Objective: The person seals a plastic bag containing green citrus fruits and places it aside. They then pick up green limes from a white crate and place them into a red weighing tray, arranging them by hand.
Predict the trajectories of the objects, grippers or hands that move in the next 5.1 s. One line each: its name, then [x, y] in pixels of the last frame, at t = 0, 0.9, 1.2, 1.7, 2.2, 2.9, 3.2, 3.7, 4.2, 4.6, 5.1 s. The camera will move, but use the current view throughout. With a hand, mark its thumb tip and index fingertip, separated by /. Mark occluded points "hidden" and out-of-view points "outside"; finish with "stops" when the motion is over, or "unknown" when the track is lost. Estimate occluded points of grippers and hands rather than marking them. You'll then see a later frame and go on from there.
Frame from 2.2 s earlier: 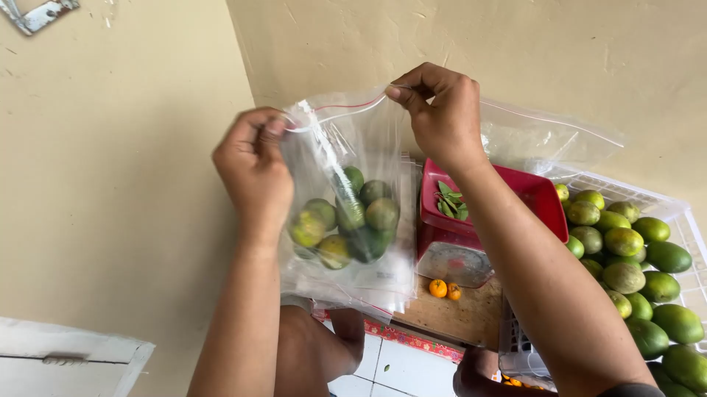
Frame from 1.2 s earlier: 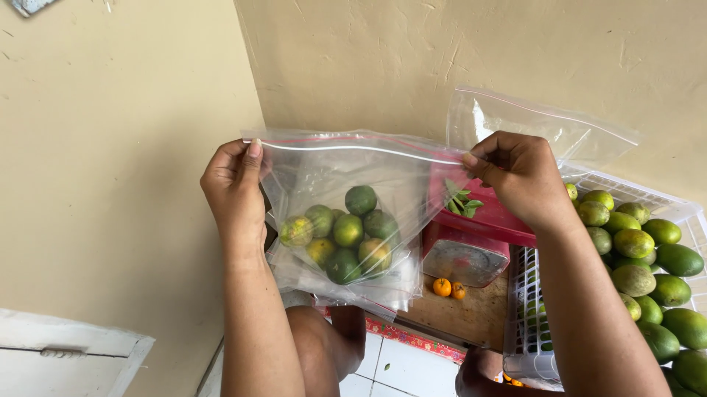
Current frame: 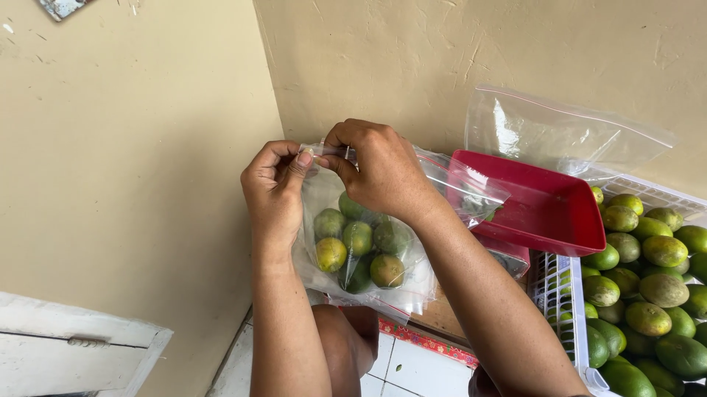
left hand: [309, 149]/[310, 157] [309, 149]/[311, 158] [311, 153]/[310, 160] [324, 158]/[323, 160] [312, 153]/[312, 160] [318, 157]/[319, 161] [318, 158]/[319, 163] [325, 160]/[327, 163] [334, 165]/[328, 165] [333, 166]/[326, 167] [326, 163]/[323, 164]
right hand: [324, 157]/[329, 156] [334, 162]/[336, 161] [334, 163]/[340, 164] [336, 165]/[339, 163] [340, 163]/[343, 164] [328, 167]/[330, 166] [335, 168]/[336, 167] [337, 166]/[337, 166] [344, 170]/[347, 173] [352, 173]/[351, 171] [344, 176]/[347, 168]

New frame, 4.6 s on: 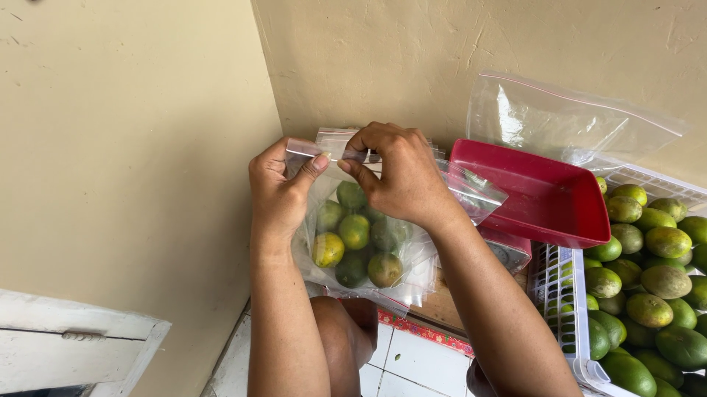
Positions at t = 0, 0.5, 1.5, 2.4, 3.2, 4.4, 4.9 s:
clear zip bag of green citrus: [355, 222] [355, 222] [356, 223] [362, 225] [360, 228] [370, 229] [368, 230]
left hand: [330, 155]/[323, 156] [322, 152]/[320, 153] [317, 149]/[317, 151] [340, 179]/[348, 162] [345, 178]/[347, 179] [367, 187]/[370, 188] [364, 193]/[368, 191]
right hand: [349, 162]/[349, 160] [342, 166]/[345, 157] [342, 166]/[346, 161] [363, 171]/[369, 170] [366, 182]/[371, 179] [398, 196]/[401, 183] [410, 200]/[417, 197]

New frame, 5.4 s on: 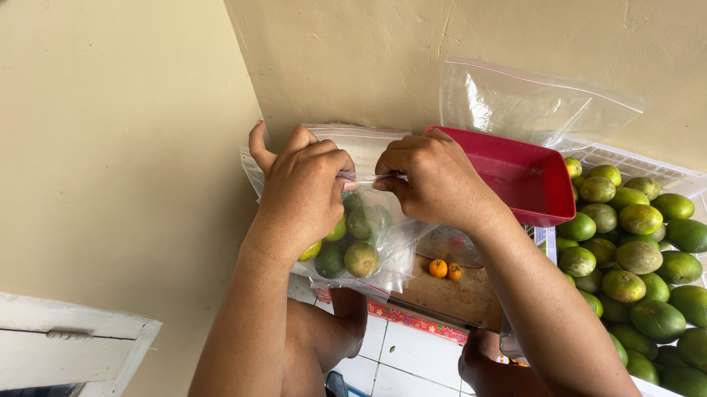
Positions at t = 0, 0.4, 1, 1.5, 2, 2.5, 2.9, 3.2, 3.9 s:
left hand: [345, 184]/[346, 183] [348, 183]/[348, 182] [344, 183]/[348, 177] [359, 188]/[359, 186] [359, 188]/[358, 184] [362, 182]/[359, 180] [370, 183]/[365, 178] [360, 179]/[358, 175] [378, 183]/[375, 174]
right hand: [381, 182]/[386, 181] [368, 186]/[375, 184] [379, 187]/[383, 183] [381, 188]/[385, 187] [373, 188]/[378, 187] [379, 187]/[383, 183] [383, 180]/[392, 180] [396, 184]/[401, 180] [405, 183]/[412, 181]

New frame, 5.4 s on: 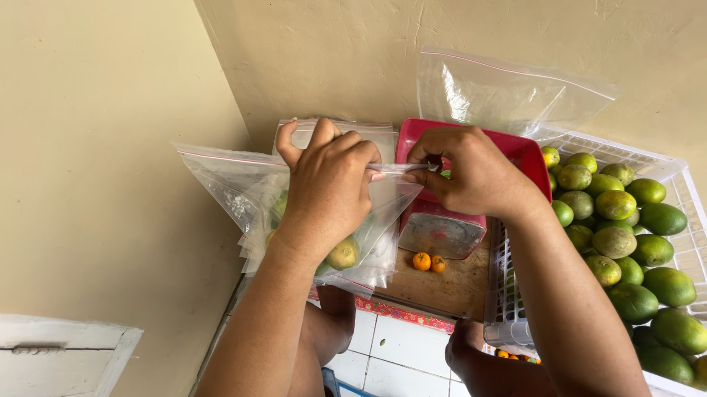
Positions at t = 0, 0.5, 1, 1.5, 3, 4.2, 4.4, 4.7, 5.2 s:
left hand: [375, 174]/[370, 172] [383, 175]/[384, 171] [391, 175]/[390, 175] [382, 173]/[382, 169] [356, 178]/[354, 172] [315, 174]/[316, 172] [312, 172]/[309, 173] [306, 175]/[303, 174] [263, 164]/[264, 164]
right hand: [413, 175]/[413, 169] [421, 176]/[427, 173] [418, 177]/[424, 171] [420, 170]/[427, 170] [388, 179]/[395, 180] [365, 179]/[372, 179] [353, 181]/[357, 176] [341, 177]/[351, 178] [345, 173]/[358, 177]

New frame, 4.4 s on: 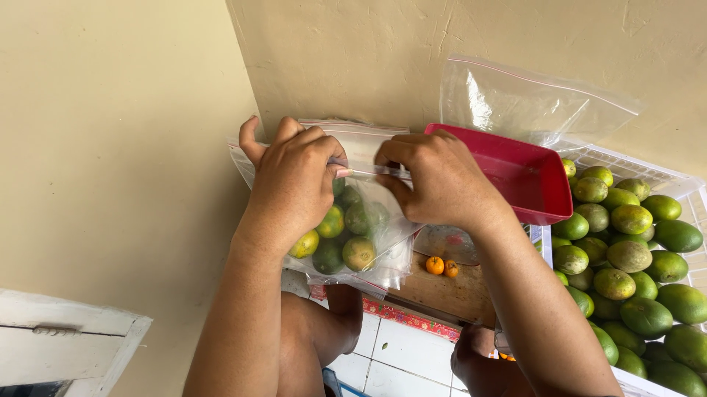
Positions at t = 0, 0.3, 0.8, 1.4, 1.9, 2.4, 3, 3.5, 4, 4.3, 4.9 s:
clear zip bag of green citrus: [337, 214] [336, 214] [331, 213] [329, 206] [331, 180] [360, 106] [406, 103] stops
left hand: [340, 170]/[338, 171] [334, 173]/[332, 171] [295, 160]/[296, 160] [241, 143]/[254, 134] [251, 103]/[265, 81] [314, 7]/outside [378, 40]/[387, 22] [357, 50]/[363, 38] [378, 63]/[361, 11] [443, 65]/[437, 35] [636, 253]/[655, 244]
right hand: [381, 181]/[386, 176] [369, 176]/[379, 177] [373, 172]/[386, 177] [387, 184]/[396, 172] [387, 122]/[398, 131] [418, 22]/[426, 24] [460, 56]/[468, 58] [506, 61]/[499, 64] [486, 94]/[500, 59] [528, 112]/[549, 78] [623, 264]/[628, 253]

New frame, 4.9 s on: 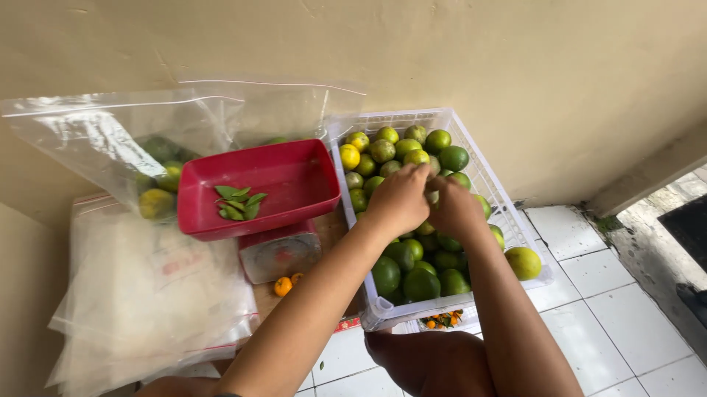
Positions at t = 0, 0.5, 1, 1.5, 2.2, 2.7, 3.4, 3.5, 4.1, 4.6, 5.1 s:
green lime: hidden hidden hidden hidden [394, 191] [389, 172] [387, 180] [386, 178] [385, 179] [385, 175] [391, 176]
pale yellowish-green lime: [423, 194] [423, 194] [423, 194] [428, 197] [419, 193] [420, 183] [418, 195] [420, 194] [419, 193] [428, 196] [448, 211]
left hand: [419, 196]/[429, 181] [404, 215]/[386, 180] [402, 217]/[387, 182] [415, 210]/[394, 187] [390, 165]/[396, 178] [390, 171]/[389, 157] [412, 191]/[393, 165] [410, 190]/[391, 163] [396, 172]/[398, 169] [394, 167]/[386, 160] [388, 161]/[393, 154]
right hand: [424, 204]/[426, 193] [408, 246]/[430, 195] [417, 249]/[416, 204] [428, 245]/[418, 219] [430, 170]/[410, 176] [405, 185]/[411, 169] [432, 167]/[406, 183] [436, 167]/[409, 183] [415, 175]/[414, 180] [422, 190]/[420, 177] [394, 195]/[409, 195]

